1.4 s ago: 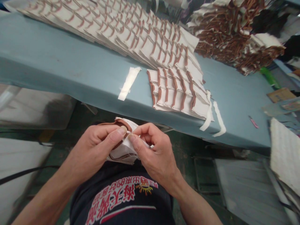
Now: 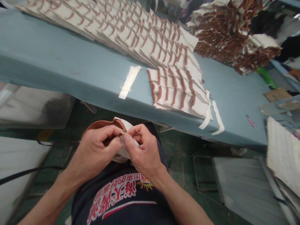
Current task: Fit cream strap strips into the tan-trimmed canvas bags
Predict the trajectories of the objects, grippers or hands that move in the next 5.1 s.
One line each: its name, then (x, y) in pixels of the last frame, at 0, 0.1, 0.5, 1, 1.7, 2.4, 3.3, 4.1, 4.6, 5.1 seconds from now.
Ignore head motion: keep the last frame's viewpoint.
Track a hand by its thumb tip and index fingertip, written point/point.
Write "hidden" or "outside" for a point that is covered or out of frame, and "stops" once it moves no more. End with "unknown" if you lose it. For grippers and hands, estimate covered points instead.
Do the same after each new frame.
tan-trimmed cream canvas bag: (119, 141) (118, 141) (118, 145) (123, 150) (124, 161) (130, 159) (133, 163) (126, 159) (122, 172) (122, 174)
left hand: (119, 139)/(125, 146) (119, 138)/(125, 146) (113, 142)/(120, 151) (126, 148)/(125, 154) (115, 152)/(119, 157) (124, 145)/(123, 154) (124, 145)/(116, 155) (123, 155)/(123, 162) (113, 139)/(98, 162) (107, 152)/(98, 168)
right hand: (122, 135)/(127, 138) (122, 136)/(128, 139) (115, 144)/(127, 144) (121, 146)/(130, 148) (122, 151)/(117, 155) (130, 139)/(135, 151) (130, 145)/(131, 147) (107, 173)/(103, 137) (105, 160)/(127, 152) (111, 159)/(122, 159)

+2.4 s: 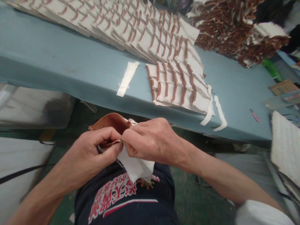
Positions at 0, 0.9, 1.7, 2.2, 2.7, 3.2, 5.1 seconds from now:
tan-trimmed cream canvas bag: (127, 157) (130, 161) (122, 158) (119, 172) (119, 173) (123, 170) (134, 165)
left hand: (121, 143)/(121, 152) (122, 144)/(113, 154) (118, 155)/(119, 162) (108, 138)/(94, 162) (102, 151)/(93, 168) (108, 153)/(102, 167) (119, 166)/(99, 189)
right hand: (127, 138)/(133, 150) (127, 143)/(128, 146) (102, 174)/(97, 136) (102, 160)/(125, 150) (107, 159)/(119, 158) (113, 145)/(129, 156) (139, 158)/(144, 164)

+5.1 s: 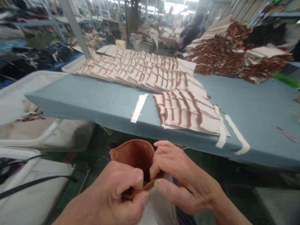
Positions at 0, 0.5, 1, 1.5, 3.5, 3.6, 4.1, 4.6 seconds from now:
tan-trimmed cream canvas bag: (145, 184) (147, 197) (142, 200) (145, 185) (139, 192) (139, 192) (144, 192) (144, 194)
right hand: (149, 177)/(153, 184) (168, 161)/(155, 164) (145, 175)/(151, 178) (141, 161)/(147, 163) (140, 173)/(143, 174) (141, 172)/(144, 170) (145, 168)/(144, 171) (137, 172)/(141, 171)

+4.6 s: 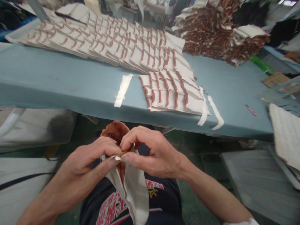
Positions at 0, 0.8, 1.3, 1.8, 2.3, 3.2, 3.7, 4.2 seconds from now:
tan-trimmed cream canvas bag: (128, 178) (125, 184) (125, 186) (121, 183) (119, 183) (123, 178) (122, 177) (119, 181)
left hand: (116, 155)/(122, 164) (112, 161)/(119, 169) (115, 158)/(117, 168) (110, 161)/(111, 176) (106, 159)/(109, 173) (105, 157)/(112, 164) unknown
right hand: (119, 157)/(124, 156) (117, 159)/(126, 166) (123, 150)/(124, 161) (125, 157)/(114, 154) (116, 151)/(116, 156) (120, 160)/(121, 158) (118, 165)/(119, 165) (123, 166)/(122, 170)

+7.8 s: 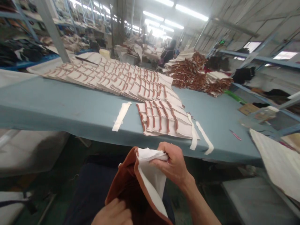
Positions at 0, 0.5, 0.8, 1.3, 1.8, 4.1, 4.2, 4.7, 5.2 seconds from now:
tan-trimmed cream canvas bag: (141, 184) (134, 183) (134, 178) (127, 178) (136, 173) outside outside hidden hidden
right hand: (145, 156)/(160, 161) (142, 156)/(156, 160) (141, 154)/(157, 161) (127, 175)/(140, 183) (127, 177)/(134, 189) unknown

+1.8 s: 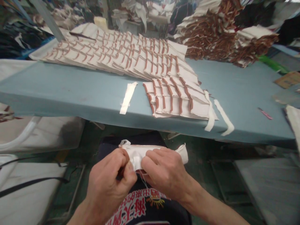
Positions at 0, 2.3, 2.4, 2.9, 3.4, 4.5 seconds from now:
tan-trimmed cream canvas bag: (146, 156) outside outside hidden hidden hidden
left hand: (124, 156)/(124, 173) outside outside (73, 129)/(73, 131) unknown

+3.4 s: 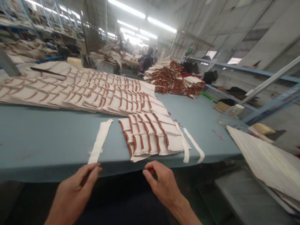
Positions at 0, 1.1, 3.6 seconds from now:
right hand: (146, 171)/(145, 173) (153, 134)/(152, 138) outside

